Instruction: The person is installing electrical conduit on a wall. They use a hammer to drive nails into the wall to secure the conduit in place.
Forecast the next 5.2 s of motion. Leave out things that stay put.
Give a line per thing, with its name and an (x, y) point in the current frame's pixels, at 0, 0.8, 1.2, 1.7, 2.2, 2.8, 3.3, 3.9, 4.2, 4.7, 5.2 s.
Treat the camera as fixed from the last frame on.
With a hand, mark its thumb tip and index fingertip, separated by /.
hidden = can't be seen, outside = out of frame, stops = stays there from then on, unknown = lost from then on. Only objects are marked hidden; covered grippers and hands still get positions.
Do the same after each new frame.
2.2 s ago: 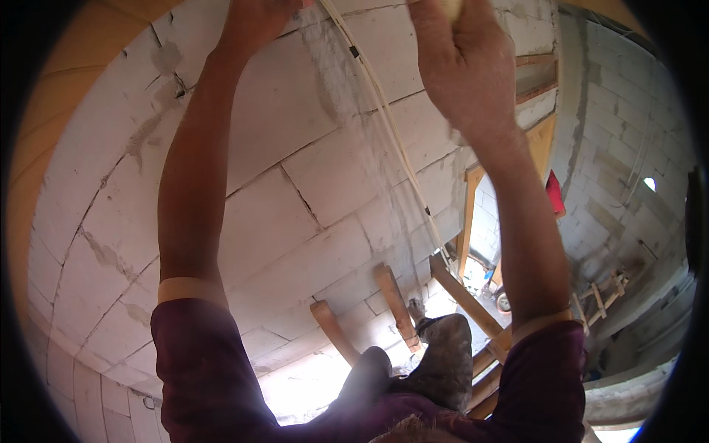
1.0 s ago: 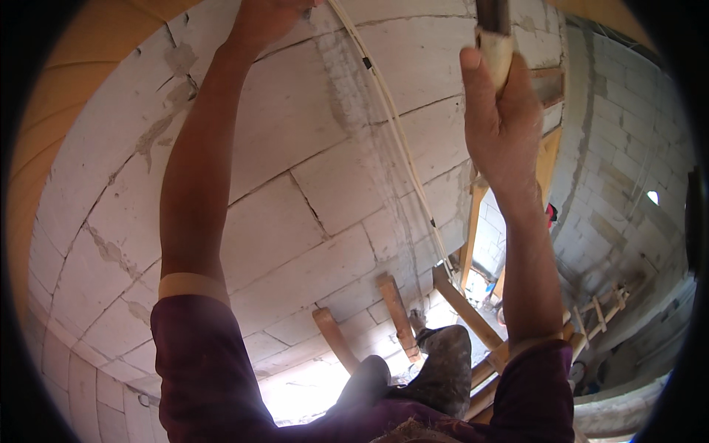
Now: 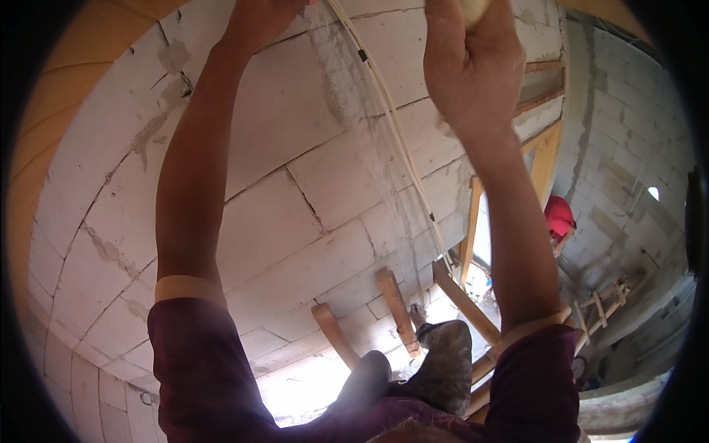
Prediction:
claw hammer with pale handle: (474, 9) (482, 98) (473, 13) outside outside (501, 48) (526, 8) (465, 4) (518, 93) (522, 121) (511, 107)
left hand: outside outside outside outside outside outside outside outside (313, 3)/outside outside outside
right hand: outside/(444, 19) (460, 110)/(473, 127) (450, 31)/(465, 60) outside/(416, 16) outside/(416, 31) (484, 56)/(486, 97) outside/(476, 23) (433, 2)/(447, 32) (502, 98)/(496, 119) (507, 128)/(495, 138) (491, 113)/(490, 128)

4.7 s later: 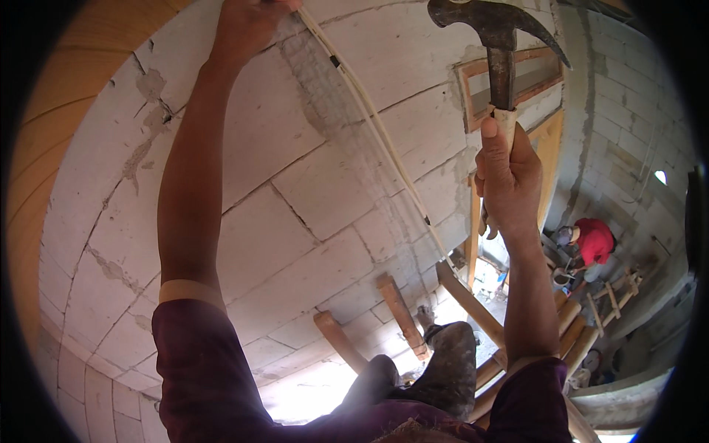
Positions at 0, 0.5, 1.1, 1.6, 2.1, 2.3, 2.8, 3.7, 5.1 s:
claw hammer with pale handle: (503, 114) (487, 100) (458, 9) (415, 10) (403, 16) (494, 19) (517, 75) (398, 28) (484, 74)
chisel with orange handle: (288, 3) (295, 0) hidden hidden hidden (294, 16) (281, 16) hidden hidden
left hand: outside (292, 3)/outside (291, 0)/outside (299, 0)/outside (304, 10)/outside (299, 12)/(298, 7) (288, 10)/(283, 9) (299, 12)/outside outside
right hand: (485, 125)/(476, 136) (462, 110)/(467, 126) (396, 13)/(421, 37) (390, 23)/(422, 41) (391, 34)/(433, 55) (463, 33)/(476, 66) (496, 86)/(496, 117) (389, 41)/(427, 54) (456, 90)/(464, 115)

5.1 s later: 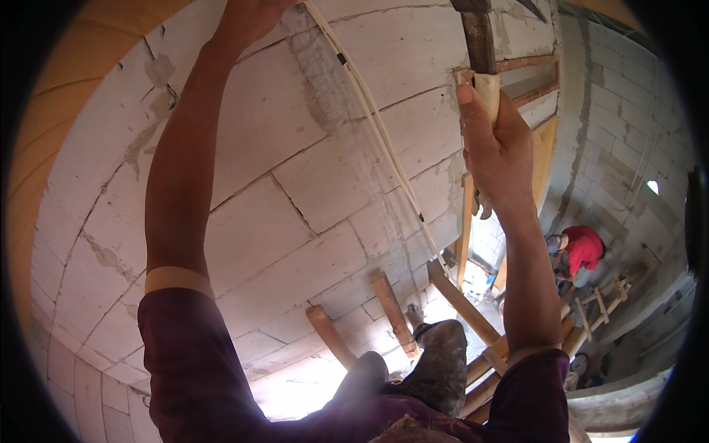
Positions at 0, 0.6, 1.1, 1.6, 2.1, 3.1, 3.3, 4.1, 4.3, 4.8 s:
claw hammer with pale handle: (485, 80) (470, 2) (423, 6) (505, 56) (494, 109) outside (393, 1) (485, 66) (487, 121) (472, 206)
chisel with orange handle: hidden hidden hidden outside hidden hidden hidden hidden (303, 6) outside
left hand: outside outside outside outside outside outside outside outside (296, 15)/outside outside
right hand: (459, 92)/(465, 117) outside/(432, 15) (396, 14)/(429, 29) (477, 69)/(485, 96) (474, 121)/(476, 133) outside/(422, 17) (376, 12)/(414, 27) (459, 78)/(470, 100) (462, 138)/(467, 144) (474, 212)/(465, 234)

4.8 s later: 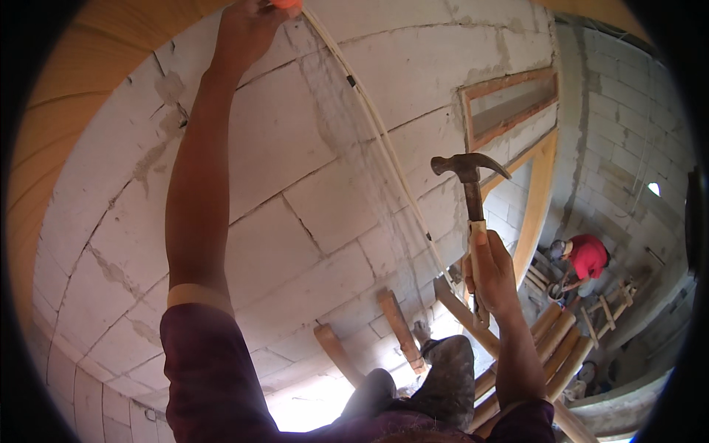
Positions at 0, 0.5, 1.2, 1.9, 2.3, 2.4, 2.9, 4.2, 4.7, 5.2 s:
claw hammer with pale handle: (477, 225) (476, 220) (430, 35) (385, 16) (429, 15) (392, 21) (475, 85) (497, 343) (497, 336) (495, 335)
chisel with orange handle: (287, 6) hidden hidden hidden hidden hidden hidden (252, 43) outside (258, 2)
left hand: (289, 6)/outside (299, 1)/outside (308, 3)/outside (303, 3)/outside (304, 6)/outside outside outside (275, 34)/(271, 28) outside (274, 7)/outside
right hand: (480, 230)/(472, 252) (479, 227)/(469, 248) (385, 60)/(418, 59) (379, 33)/(414, 46) (382, 30)/(412, 45) (381, 38)/(412, 51) (458, 102)/(469, 122) (484, 353)/(486, 354) (483, 346)/(486, 352) (481, 347)/(484, 350)

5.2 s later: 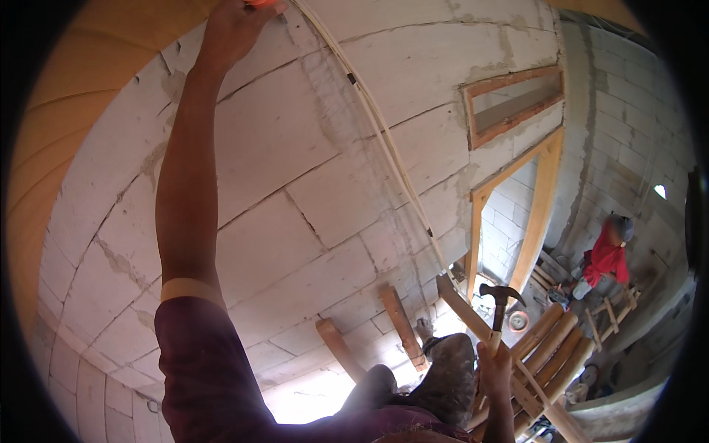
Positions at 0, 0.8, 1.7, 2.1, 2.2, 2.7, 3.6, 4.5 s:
claw hammer with pale handle: (495, 333) (405, 77) (352, 31) (401, 29) (477, 122) (531, 377) (531, 424) (530, 410)
chisel with orange handle: (261, 3) hidden hidden hidden (274, 20) (453, 305) (500, 406) (510, 404)
left hand: (277, 8)/(270, 1) (284, 7)/outside outside (280, 9)/outside (288, 27)/(282, 16) (461, 313)/(457, 302) (491, 404)/(495, 402) (507, 392)/(509, 388)
right hand: (481, 344)/(484, 348) (395, 103)/(411, 108) (323, 38)/(357, 47) (391, 59)/(414, 76) (458, 145)/(459, 146) (527, 380)/(521, 393) (523, 428)/(520, 440) (519, 413)/(524, 413)

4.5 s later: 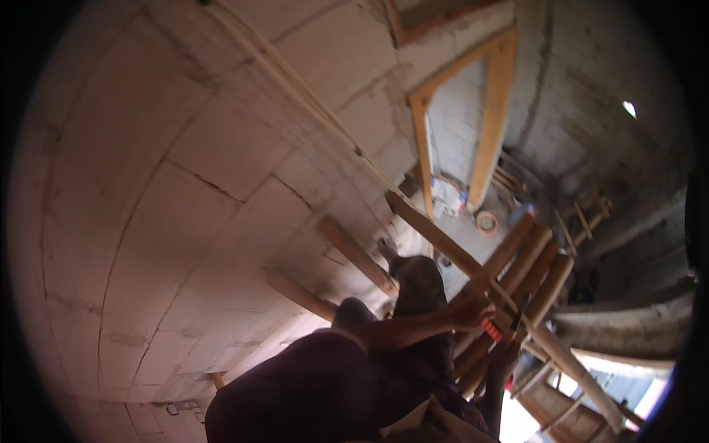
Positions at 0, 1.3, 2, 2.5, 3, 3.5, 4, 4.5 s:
claw hammer with pale handle: (513, 336) (465, 143) (488, 186) (484, 195) (508, 220) (446, 159) outside hidden
cream conduit bundle with black tape: (294, 84) (294, 42) (325, 18) (316, 45) (307, 75) (241, 44) stops
left hand: (485, 316)/(487, 310) outside outside unknown
right hand: (502, 339)/(507, 338) (424, 226)/(424, 210) (453, 248)/(457, 247) (450, 270)/(458, 260) (471, 276)/(477, 273) (425, 223)/(425, 216) (227, 41)/(257, 23) (138, 12)/outside

